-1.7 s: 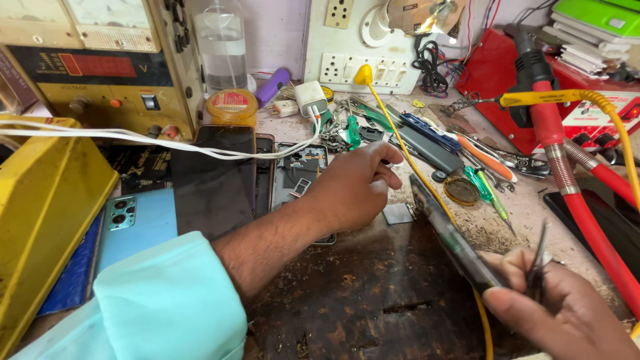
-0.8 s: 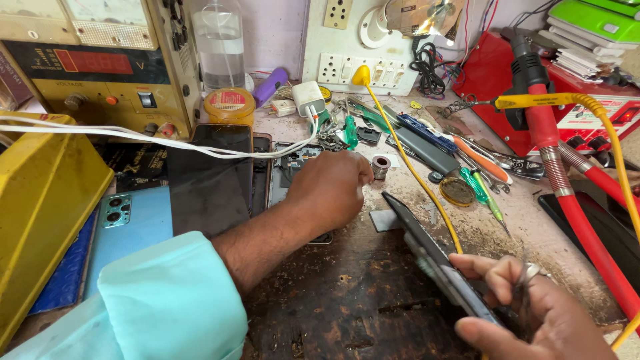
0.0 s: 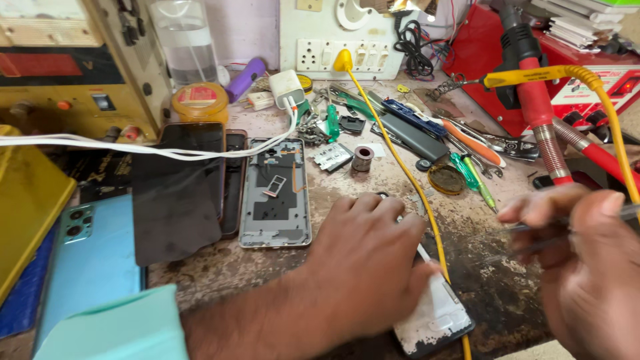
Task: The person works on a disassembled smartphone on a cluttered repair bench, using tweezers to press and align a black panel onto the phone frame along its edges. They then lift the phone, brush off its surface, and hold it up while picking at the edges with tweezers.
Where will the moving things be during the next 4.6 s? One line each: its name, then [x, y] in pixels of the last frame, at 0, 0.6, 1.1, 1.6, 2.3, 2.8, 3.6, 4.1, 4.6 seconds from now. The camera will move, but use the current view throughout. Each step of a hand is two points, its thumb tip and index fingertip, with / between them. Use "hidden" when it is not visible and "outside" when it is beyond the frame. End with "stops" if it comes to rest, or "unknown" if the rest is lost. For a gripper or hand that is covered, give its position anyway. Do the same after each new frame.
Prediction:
smartphone frame with black and silver panel: [420, 280] [401, 279] [402, 279] [407, 280] [406, 277] [406, 276] stops
black metal tweezers: [575, 224] [540, 239] [545, 258] [545, 274] [546, 296] [544, 277] [496, 205] [469, 187] [474, 192]
left hand: [422, 269]/[400, 229] [430, 341]/[382, 208] [437, 355]/[369, 196] [443, 352]/[371, 196] [444, 348]/[372, 193] [441, 345]/[370, 192] [444, 350]/[373, 193] [446, 348]/[375, 194] [449, 342]/[375, 191]
right hand: [591, 204]/[534, 234] [477, 245]/[475, 233] [480, 273]/[494, 245] [460, 293]/[474, 264] [473, 311]/[485, 290] [464, 290]/[478, 266] [437, 239]/[451, 217] [426, 223]/[436, 203] [423, 223]/[438, 204]

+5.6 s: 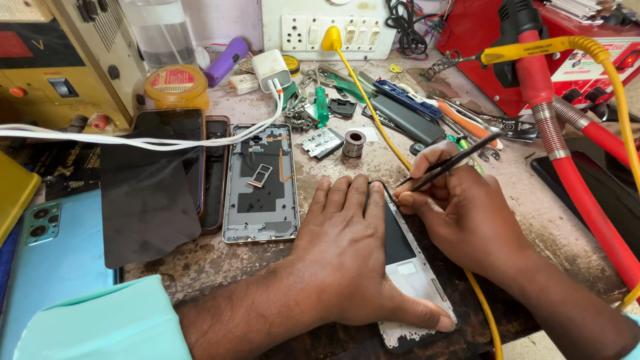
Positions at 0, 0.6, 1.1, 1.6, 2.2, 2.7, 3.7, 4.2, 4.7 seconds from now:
smartphone frame with black and silver panel: [402, 261] [402, 259] [403, 261] [403, 260] [402, 259] [400, 258] [395, 258] [392, 259] [384, 261]
black metal tweezers: [448, 163] [432, 146] [459, 172] [446, 161] [473, 190] [448, 224] [451, 232] [453, 220] [503, 188]
left hand: [440, 331]/[366, 180] [440, 330]/[368, 179] [442, 329]/[368, 177] [441, 330]/[369, 178] [440, 328]/[369, 178] [439, 327]/[382, 186] [435, 330]/[386, 187] [431, 328]/[382, 182] [407, 199]/[395, 180]
right hand: [411, 200]/[422, 186] [401, 183]/[412, 169] [412, 202]/[424, 185] [415, 197]/[422, 181] [418, 205]/[433, 190] [410, 212]/[417, 205] [410, 223]/[415, 213] [410, 210]/[417, 202] [446, 192]/[466, 174]

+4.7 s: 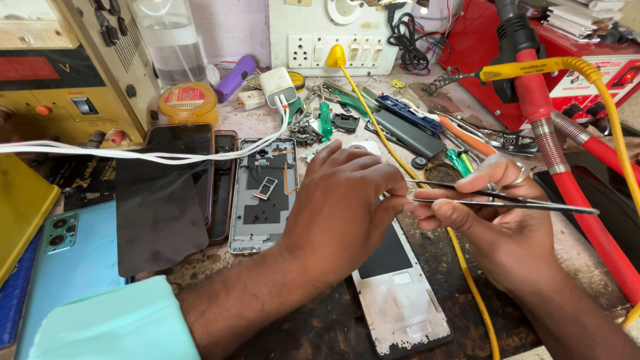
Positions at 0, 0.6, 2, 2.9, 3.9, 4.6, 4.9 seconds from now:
black metal tweezers: [505, 201] [470, 184] [460, 226] [468, 201] [467, 201] [471, 193] [462, 189]
left hand: [409, 212]/[397, 193] [391, 210]/[384, 206] [380, 230]/[396, 216] [386, 238]/[397, 231] [388, 243]/[397, 222] [387, 243]/[386, 218] [389, 244]/[388, 231]
right hand: [448, 204]/[468, 187] [419, 208]/[433, 188] [413, 227]/[423, 225] [420, 230]/[434, 211] [420, 224]/[433, 210] [424, 226]/[438, 205] [417, 220]/[431, 203]

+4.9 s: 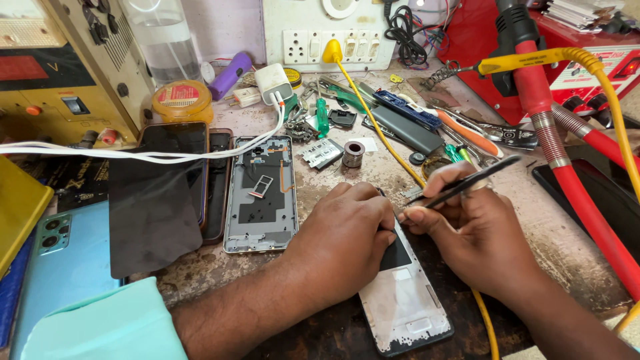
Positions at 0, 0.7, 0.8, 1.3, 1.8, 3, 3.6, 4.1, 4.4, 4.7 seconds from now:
smartphone frame with black and silver panel: [390, 267] [386, 267] [382, 269] [385, 269] [385, 271] [383, 270] [369, 272] stops
black metal tweezers: [461, 184] [425, 162] [419, 161] [431, 161] [423, 164] [425, 155] [433, 150] [416, 139] [417, 139] [405, 148]
left hand: [388, 241]/[386, 228] [384, 240]/[380, 239] [383, 239]/[379, 238] [383, 240]/[379, 238] [384, 241]/[381, 240] [381, 242]/[379, 240] [361, 215]/[365, 205] [357, 195]/[356, 182] [362, 191]/[356, 192] [355, 189]/[357, 187]
right hand: [416, 216]/[430, 199] [389, 184]/[398, 184] [389, 185]/[399, 184] [397, 190]/[406, 175] [395, 187]/[398, 182] [390, 182]/[401, 174] [390, 172]/[406, 155] [390, 168]/[393, 148] [388, 171]/[391, 150] [380, 184]/[386, 162]

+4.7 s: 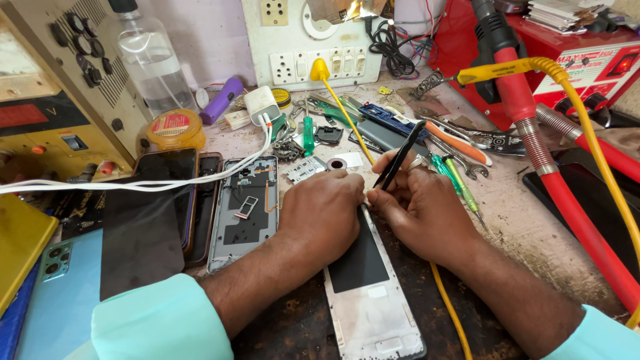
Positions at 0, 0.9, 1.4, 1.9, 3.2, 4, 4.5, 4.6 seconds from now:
smartphone frame with black and silver panel: [361, 285] [366, 279] [366, 279] [366, 279] [374, 275] [375, 272] stops
black metal tweezers: [398, 158] [405, 153] [414, 149] [463, 329] [488, 334] [465, 357] outside outside
left hand: [351, 201]/[353, 199] [347, 155]/[335, 165] [335, 240]/[317, 212] [352, 342]/[333, 183] [358, 326]/[338, 190] [356, 318]/[339, 191] [352, 282]/[343, 191] [353, 281]/[341, 190]
right hand: [375, 195]/[380, 173] [376, 189]/[383, 166] [383, 182]/[391, 161] [424, 334]/[452, 318] [428, 352]/[442, 340] [413, 357]/[430, 353] [393, 347]/[409, 358] [391, 345]/outside

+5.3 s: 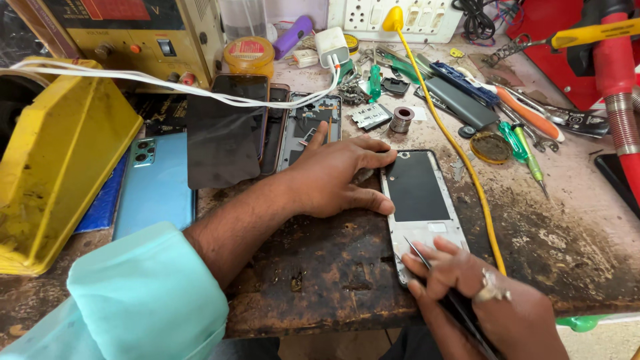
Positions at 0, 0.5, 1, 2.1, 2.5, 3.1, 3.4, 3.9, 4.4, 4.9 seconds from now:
black metal tweezers: [453, 303] [469, 295] [480, 318] [460, 278] [457, 286] [459, 260] [444, 246] [437, 210] [426, 188] [445, 185]
left hand: [388, 214]/[391, 154] [390, 217]/[393, 157] [388, 216]/[392, 156] [389, 215]/[391, 157] [390, 216]/[392, 161] [423, 313]/[398, 257] [418, 286]/[404, 260] [414, 267]/[407, 270] stops
right hand: [418, 282]/[435, 280] [415, 272]/[438, 270] [435, 299]/[462, 312] [411, 262]/[427, 240] [412, 259]/[428, 229] [416, 248]/[429, 236] [404, 231]/[412, 219] [401, 201]/[408, 194] [396, 185]/[400, 175] [403, 176]/[415, 173]

